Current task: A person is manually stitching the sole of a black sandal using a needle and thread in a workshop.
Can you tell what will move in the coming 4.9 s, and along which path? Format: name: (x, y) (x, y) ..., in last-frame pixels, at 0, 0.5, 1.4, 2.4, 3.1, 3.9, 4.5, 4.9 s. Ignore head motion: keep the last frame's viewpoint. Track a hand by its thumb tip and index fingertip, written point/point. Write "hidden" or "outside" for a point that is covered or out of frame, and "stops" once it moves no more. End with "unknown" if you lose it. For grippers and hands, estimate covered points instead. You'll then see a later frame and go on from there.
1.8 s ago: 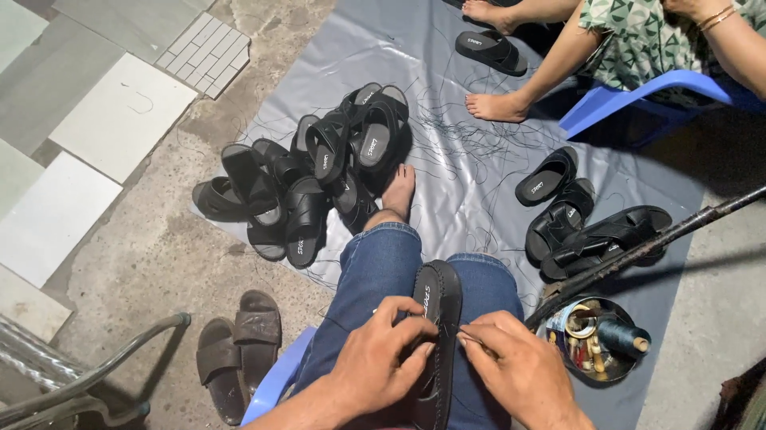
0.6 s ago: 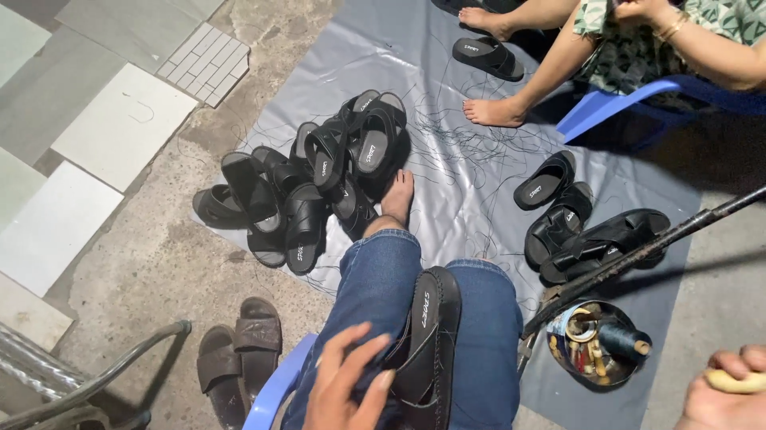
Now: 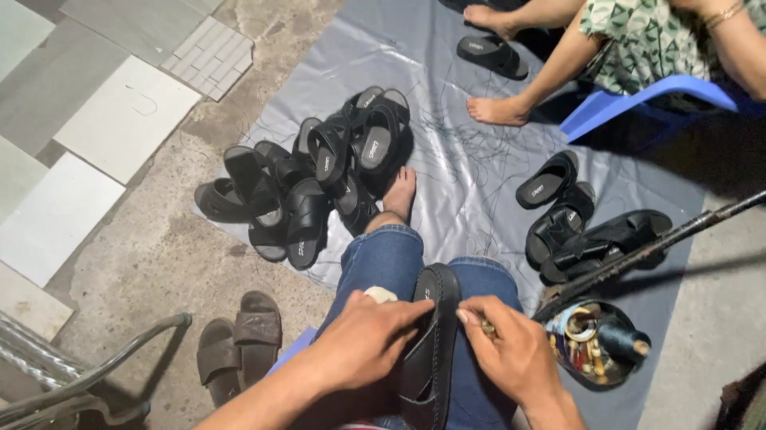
stitching awl with yellowish handle: (486, 326) (491, 332) (494, 333) (521, 308) (463, 321) stops
black stitching thread: (448, 311) (445, 322) (449, 315) hidden (439, 321) (445, 323) (442, 322) (424, 312)
left hand: (406, 337)/(430, 304) (418, 345)/(419, 340) (434, 332)/(436, 305) (274, 242)/(285, 239) (438, 332)/(431, 326) (443, 326)/(442, 325) (438, 326)/(438, 325) (403, 329)/(406, 329)
right hand: (465, 321)/(464, 314) (468, 321)/(467, 313) (470, 322)/(468, 314) (517, 315)/(500, 286) (482, 332)/(450, 313) (471, 339)/(453, 313) (461, 333)/(448, 313) (462, 332)/(446, 313)

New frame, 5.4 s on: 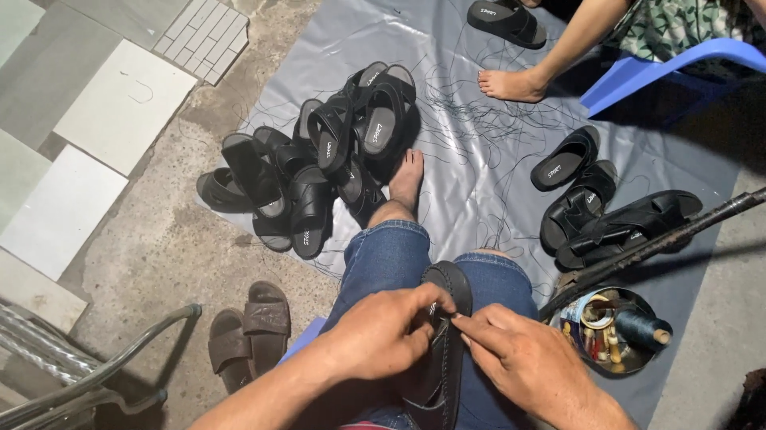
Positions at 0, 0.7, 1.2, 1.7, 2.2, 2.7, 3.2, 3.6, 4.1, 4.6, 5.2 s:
stitching awl with yellowish handle: (464, 325) (501, 339) (464, 346) (584, 323) (512, 330) (517, 334) (555, 331) (485, 329) (477, 323) (476, 325) (469, 321)
black stitching thread: (440, 315) (456, 331) (428, 330) (496, 326) (461, 318) (467, 315) (463, 317) (459, 319) stops
left hand: (427, 329)/(450, 308) (424, 337)/(442, 291) (429, 337)/(440, 298) (404, 339)/(421, 320) (392, 350)/(413, 353) (426, 328)/(450, 309) (310, 280)/(329, 264) (384, 308)/(398, 290) (452, 335)/(445, 325) (458, 331)/(457, 328) (451, 330)/(451, 325)
right hand: (472, 344)/(451, 317) (472, 335)/(470, 338) (446, 343)/(441, 333) (568, 317)/(575, 282) (488, 323)/(482, 312) (491, 319)/(484, 309) (517, 327)/(506, 294) (507, 349)/(470, 321) (498, 337)/(463, 315) (491, 340)/(468, 315) (483, 331)/(462, 312)

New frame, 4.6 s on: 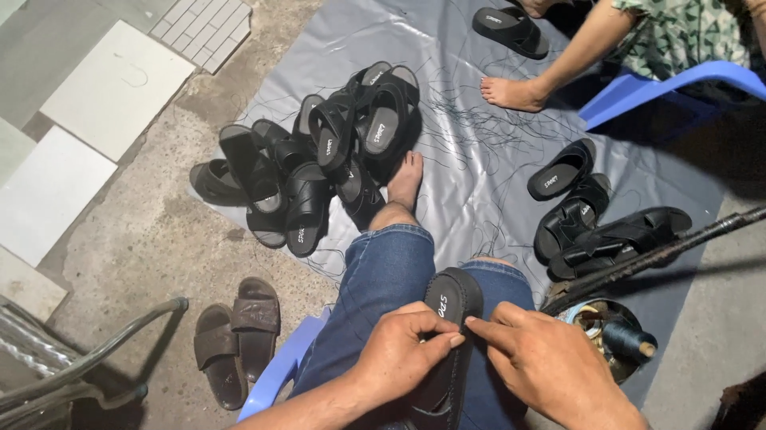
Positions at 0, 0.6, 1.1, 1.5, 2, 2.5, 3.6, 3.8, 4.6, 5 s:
black cross-strap sandal with stitched sole: (444, 352) (441, 347) (450, 352) (446, 352) (441, 350) (441, 354) (440, 351) (441, 355) (439, 355) (435, 367)
stitching awl with yellowish handle: (476, 331) (471, 327) (475, 332) (475, 333) (506, 343) (539, 350) (617, 318) (592, 322) (511, 335) (473, 337)
black stitching thread: (461, 331) (456, 328) (455, 328) (458, 330) (462, 331) (479, 335) hidden hidden (462, 317) (436, 323)
left hand: (460, 337)/(459, 333) (453, 336)/(453, 330) (450, 332)/(457, 333) (441, 327)/(473, 306) (430, 339)/(448, 298) (433, 340)/(442, 310) (424, 319)/(433, 314) (416, 338)/(426, 324) (428, 326)/(446, 309) (445, 356)/(455, 321)
right hand: (492, 347)/(469, 320) (484, 337)/(465, 318) (482, 339)/(462, 320) (505, 351)/(472, 320) (474, 340)/(472, 343) (494, 366)/(495, 352) (623, 276)/(631, 279) (519, 322)/(522, 287) (483, 323)/(479, 316) (451, 339)/(453, 339)

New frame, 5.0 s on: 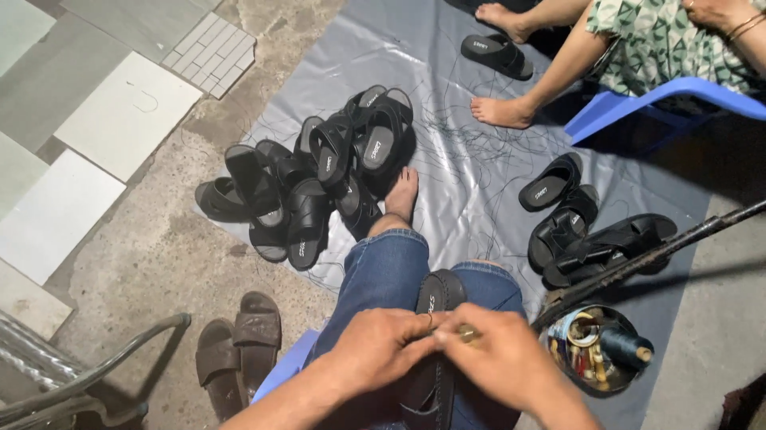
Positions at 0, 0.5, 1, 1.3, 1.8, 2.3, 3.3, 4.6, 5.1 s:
black cross-strap sandal with stitched sole: (431, 361) (432, 352) (433, 352) (433, 351) (434, 351) (433, 347) (434, 343) (434, 348) (427, 351)
stitching awl with yellowish handle: (466, 333) (509, 318) (466, 326) (465, 325) (467, 326) (468, 324) (467, 324) (499, 326) (452, 330)
black stitching thread: (431, 320) (436, 321) (442, 323) (446, 324) (452, 328) (451, 326) (430, 320) (455, 324) (422, 317)
left hand: (440, 349)/(448, 317) (253, 248)/(255, 257) (444, 338)/(436, 324) (444, 330)/(442, 328) (449, 332)/(449, 330) (448, 332)/(448, 329) (406, 333)/(404, 329) (423, 337)/(438, 301) (421, 321)/(428, 287)
right hand: (445, 335)/(447, 336) (511, 330)/(485, 296) (487, 339)/(454, 318) (489, 338)/(454, 316) (486, 333)/(457, 317) (489, 337)/(458, 317) (476, 338)/(454, 318) (469, 323)/(478, 335) (436, 330)/(428, 319)

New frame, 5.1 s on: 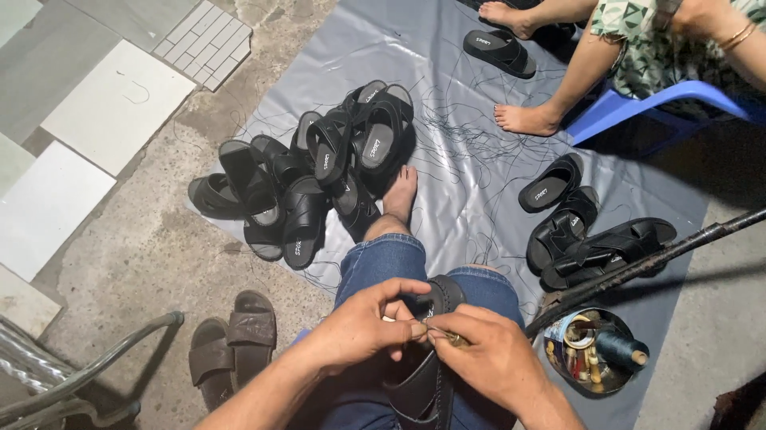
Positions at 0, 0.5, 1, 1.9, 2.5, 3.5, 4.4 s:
black cross-strap sandal with stitched sole: (427, 361) (431, 354) (448, 367) (429, 379) (428, 359) (433, 359) (437, 358)
stitching awl with yellowish handle: (452, 338) (634, 298) (493, 328) (477, 335) (479, 319) (473, 327) (475, 327)
black stitching thread: (423, 325) (440, 323) (459, 322) (421, 295) hidden hidden (454, 326)
left hand: (422, 330)/(429, 293) (411, 329)/(422, 319) (413, 368)/(426, 382) (416, 324)/(431, 321) (411, 330)/(422, 290) (442, 343)/(439, 322) (448, 333)/(449, 329)
right hand: (436, 338)/(428, 326) (611, 279)/(627, 259) (472, 323)/(473, 313) (450, 335)/(447, 303) (483, 332)/(465, 308) (487, 340)/(458, 318) (487, 340)/(462, 318)

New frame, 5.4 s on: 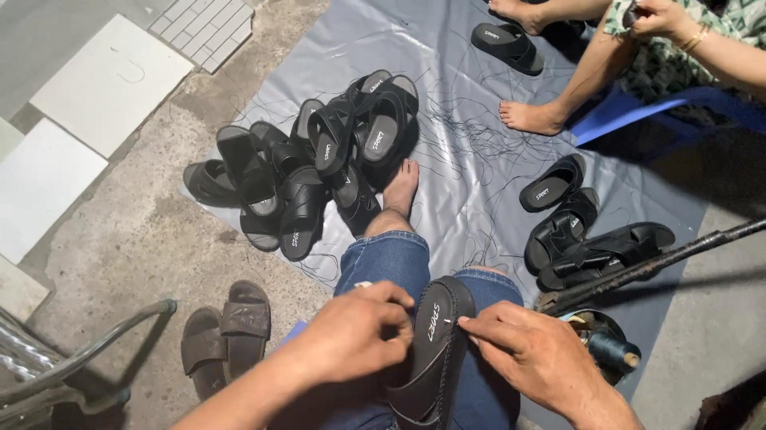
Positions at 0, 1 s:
stitching awl with yellowish handle: (470, 330) (512, 343)
black stitching thread: (434, 322) (467, 319)
left hand: (410, 341)/(410, 339) (438, 321)/(466, 303)
right hand: (480, 339)/(459, 320) (485, 345)/(480, 317)

